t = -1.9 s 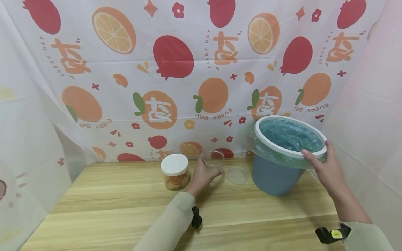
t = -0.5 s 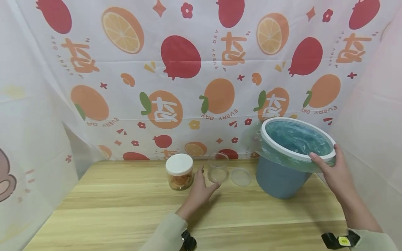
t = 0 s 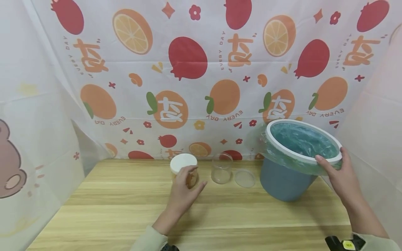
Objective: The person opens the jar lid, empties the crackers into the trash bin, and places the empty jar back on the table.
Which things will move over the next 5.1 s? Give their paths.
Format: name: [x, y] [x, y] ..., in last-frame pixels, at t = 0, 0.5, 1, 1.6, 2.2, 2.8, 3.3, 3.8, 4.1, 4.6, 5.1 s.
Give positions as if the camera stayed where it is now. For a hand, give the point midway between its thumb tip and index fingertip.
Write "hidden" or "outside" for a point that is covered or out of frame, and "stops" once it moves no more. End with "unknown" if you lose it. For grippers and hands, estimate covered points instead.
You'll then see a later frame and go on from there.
clear plastic cracker jar: [187, 177] [185, 178] [185, 176] [187, 178] [200, 188] [218, 194] [222, 188] stops
white jar lid: [183, 163] [183, 164] [183, 163] [186, 165] [200, 174] [218, 179] [222, 173] stops
left hand: [191, 174] [165, 164] [169, 166] [175, 170] [192, 180] [208, 185] [212, 179] stops

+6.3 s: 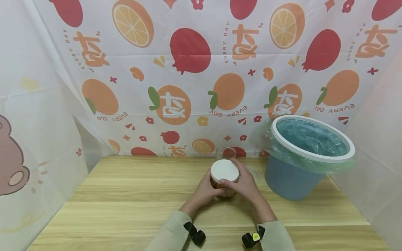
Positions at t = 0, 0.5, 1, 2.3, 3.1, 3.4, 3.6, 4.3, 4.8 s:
right hand: [215, 169] [220, 171] [223, 171] [215, 170] [224, 174] [224, 173] [224, 172] [212, 168] [217, 168]

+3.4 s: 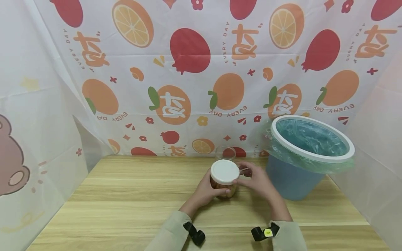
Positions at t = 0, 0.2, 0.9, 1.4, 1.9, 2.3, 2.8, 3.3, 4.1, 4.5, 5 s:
white jar lid: [225, 171] [224, 171] [223, 171] [225, 171] [225, 171] [224, 171] [224, 170] [223, 171] [226, 168] [242, 179] [252, 187]
right hand: [224, 173] [223, 172] [212, 167] [216, 168] [224, 172] [224, 171] [214, 167] [210, 170] [212, 168] [230, 177] [240, 185]

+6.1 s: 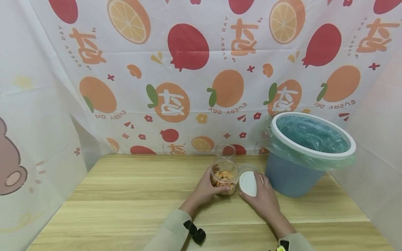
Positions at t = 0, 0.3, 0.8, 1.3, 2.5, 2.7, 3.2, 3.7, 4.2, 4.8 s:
white jar lid: [249, 183] [248, 177] stops
right hand: [237, 182] [235, 176] [235, 174] [236, 174] [295, 141] [319, 133] [337, 135] [333, 137] [337, 139] [336, 142]

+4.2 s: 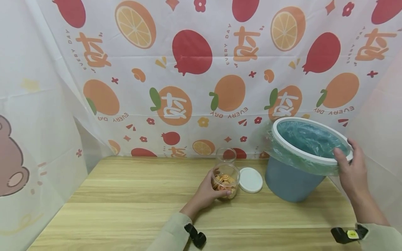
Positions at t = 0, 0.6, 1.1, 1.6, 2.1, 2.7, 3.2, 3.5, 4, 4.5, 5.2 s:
clear plastic cracker jar: [225, 181] [225, 181] [224, 181] [227, 174] [239, 152] [261, 124] [278, 121] [283, 118] [283, 118] [286, 117] [291, 115]
left hand: [214, 179] [214, 179] [214, 179] [218, 173] [229, 149] [251, 122] [266, 119] [270, 117] [273, 119] [277, 118] [283, 120]

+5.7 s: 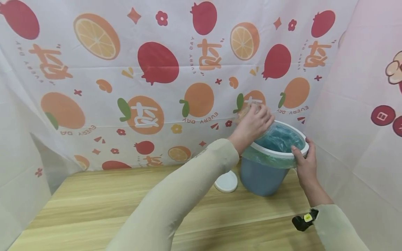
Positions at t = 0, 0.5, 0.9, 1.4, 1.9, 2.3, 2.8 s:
clear plastic cracker jar: [256, 117] [256, 114] [261, 114] [260, 124] [232, 137] [214, 158] [199, 174]
left hand: [251, 122] [250, 121] [257, 122] [254, 122] [222, 139] [205, 159] [191, 174]

